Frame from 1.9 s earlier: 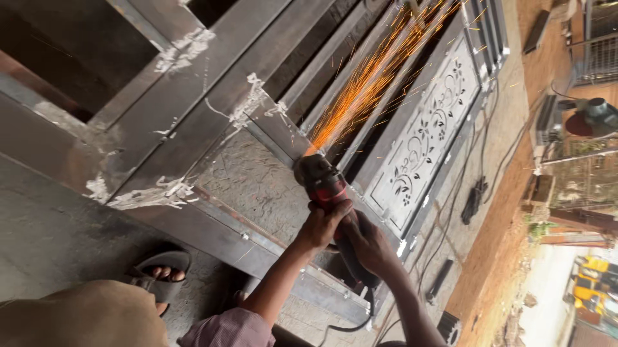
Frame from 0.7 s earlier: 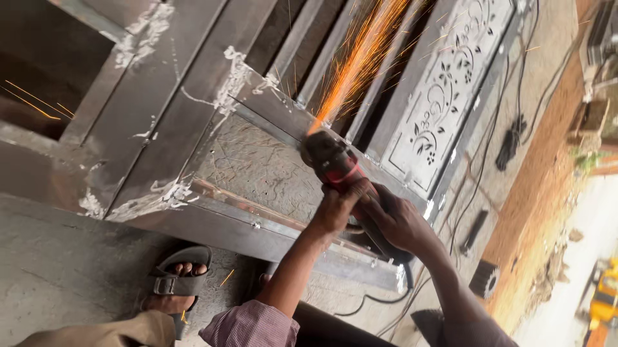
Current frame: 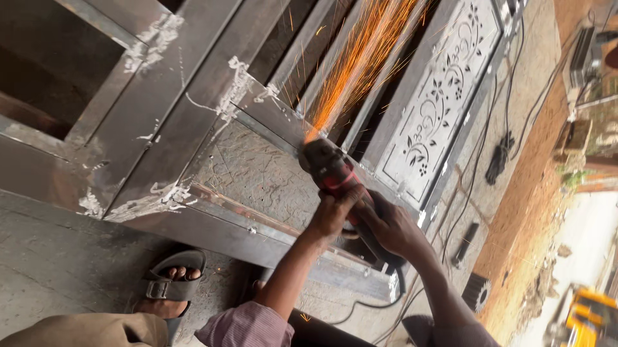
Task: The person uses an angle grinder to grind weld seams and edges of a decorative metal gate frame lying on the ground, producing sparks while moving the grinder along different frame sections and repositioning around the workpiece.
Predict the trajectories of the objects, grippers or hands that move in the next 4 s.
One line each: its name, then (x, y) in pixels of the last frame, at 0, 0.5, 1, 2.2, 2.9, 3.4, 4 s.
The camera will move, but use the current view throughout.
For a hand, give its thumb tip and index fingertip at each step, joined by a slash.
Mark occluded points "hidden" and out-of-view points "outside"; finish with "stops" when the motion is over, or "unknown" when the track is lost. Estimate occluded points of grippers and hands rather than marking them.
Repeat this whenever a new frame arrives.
red and black angle grinder: (340, 181) (340, 182) (341, 185) (341, 185) (327, 176) (380, 229) (368, 219)
left hand: (360, 188)/(361, 188) (358, 185)/(361, 187) (360, 181)/(361, 176) (356, 187)/(348, 185) (344, 180)/(345, 184) (400, 241)/(390, 251) (387, 227)/(374, 229)
right hand: (359, 206)/(361, 195) (357, 203)/(360, 189) (358, 206)/(360, 193) (355, 205)/(356, 193) (343, 200)/(348, 191) (387, 254)/(385, 250) (374, 242)/(376, 232)

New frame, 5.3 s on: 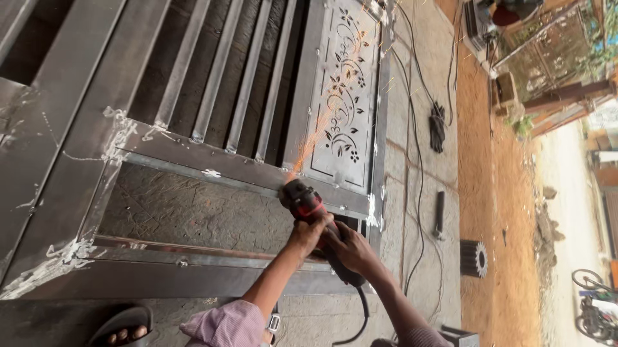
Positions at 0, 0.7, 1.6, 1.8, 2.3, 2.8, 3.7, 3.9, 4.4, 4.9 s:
red and black angle grinder: (315, 214) (319, 217) (319, 217) (314, 213) (315, 214) (319, 214) (323, 214) (315, 214) (350, 239) (361, 239)
left hand: (333, 212)/(330, 214) (336, 219)/(335, 227) (338, 218)/(334, 223) (336, 211)/(331, 214) (333, 219)/(327, 219) (338, 217)/(336, 220) (339, 214)/(339, 218) (341, 210)/(336, 213) (372, 236)/(369, 245) (380, 242)/(375, 261)
right hand: (325, 235)/(327, 226) (330, 234)/(334, 230) (329, 235)/(333, 231) (326, 234)/(331, 228) (328, 233)/(332, 228) (332, 232)/(335, 232) (332, 231)/(337, 227) (327, 233)/(333, 226) (363, 259)/(366, 256) (372, 259)/(376, 257)

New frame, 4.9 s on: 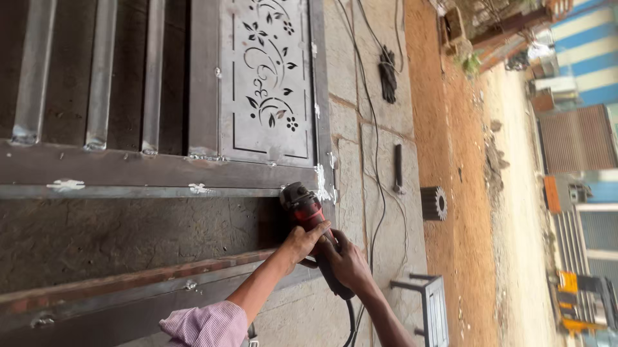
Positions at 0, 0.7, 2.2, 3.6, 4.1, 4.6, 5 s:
red and black angle grinder: (312, 219) (310, 203) (313, 209) stops
left hand: (331, 222)/(330, 241) (328, 202)/(321, 218) (333, 210)/(330, 224) (332, 210)/(330, 224) (331, 205)/(329, 223) (331, 206)/(330, 221) (336, 202)/(334, 216)
right hand: (326, 240)/(332, 234) (326, 224)/(325, 216) (325, 232)/(327, 216) (324, 231)/(330, 220) (323, 225)/(329, 215) stops

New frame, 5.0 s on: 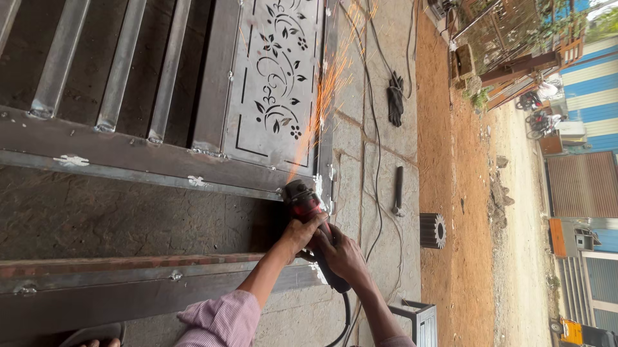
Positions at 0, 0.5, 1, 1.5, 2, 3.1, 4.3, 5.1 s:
red and black angle grinder: (310, 214) (300, 189) (302, 191) (299, 186) (300, 192) (295, 190) (298, 191) (300, 190)
left hand: (330, 211)/(327, 226) (322, 190)/(318, 203) (321, 193)/(316, 206) (320, 188)/(313, 200) (318, 200)/(311, 208) (319, 187)/(310, 176) (318, 197)/(312, 201) (320, 195)/(314, 203)
right hand: (317, 231)/(324, 225) (312, 210)/(314, 202) (310, 213)/(314, 205) (308, 208)/(314, 200) (310, 217)/(316, 208) (307, 214)/(311, 203) (310, 218)/(316, 208) (311, 217)/(316, 210)

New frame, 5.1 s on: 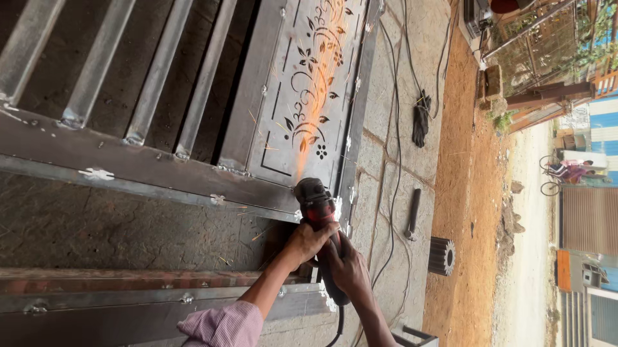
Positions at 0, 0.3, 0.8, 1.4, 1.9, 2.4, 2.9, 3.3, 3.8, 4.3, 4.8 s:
red and black angle grinder: (320, 213) (321, 218) (320, 213) (318, 214) (300, 215) (286, 200) (287, 202) (289, 199) (283, 199) stops
left hand: (340, 223)/(331, 228) (341, 227)/(333, 227) (344, 221)/(334, 224) (338, 224)/(329, 231) (325, 222)/(316, 224) (312, 198)/(286, 205) (309, 202)/(293, 208) (310, 195)/(297, 200) (306, 200)/(298, 192) (306, 202)/(288, 187) (305, 198)/(290, 189)
right hand: (328, 243)/(333, 234) (327, 248)/(335, 237) (328, 241)/(334, 231) (325, 244)/(332, 234) (310, 244)/(318, 230) (300, 225)/(304, 213) (303, 226)/(309, 215) (303, 222)/(309, 210) (297, 226)/(305, 206) (294, 226)/(305, 203) (292, 224)/(305, 199)

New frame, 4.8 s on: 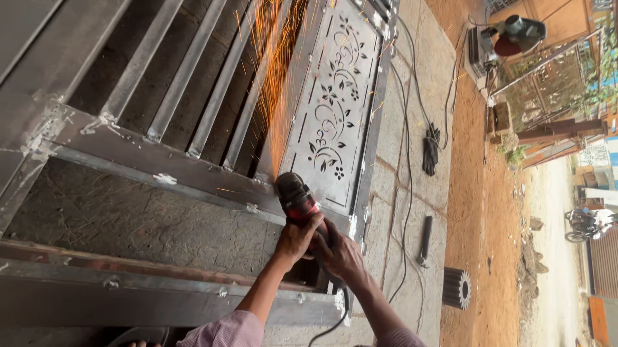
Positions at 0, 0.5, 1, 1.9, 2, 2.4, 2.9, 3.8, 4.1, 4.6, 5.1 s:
red and black angle grinder: (304, 209) (305, 206) (302, 206) (310, 207) (307, 206) (304, 205) (301, 206) (293, 200) (298, 202) (290, 200) (288, 202)
left hand: (327, 209)/(312, 204) (328, 208)/(314, 203) (324, 208)/(312, 202) (332, 207)/(313, 204) (329, 206)/(307, 205) (326, 202)/(310, 205) (323, 206)/(298, 214) (312, 200)/(300, 201) (320, 200)/(311, 202) (314, 197)/(304, 197) (310, 200)/(300, 202)
right hand: (313, 235)/(324, 214) (312, 233)/(323, 213) (311, 235)/(322, 215) (325, 232)/(329, 220) (322, 231)/(327, 217) (320, 228)/(324, 215) (318, 231)/(322, 220) (308, 223)/(311, 211) (313, 223)/(317, 212) (306, 223)/(309, 210) (303, 226)/(309, 216)

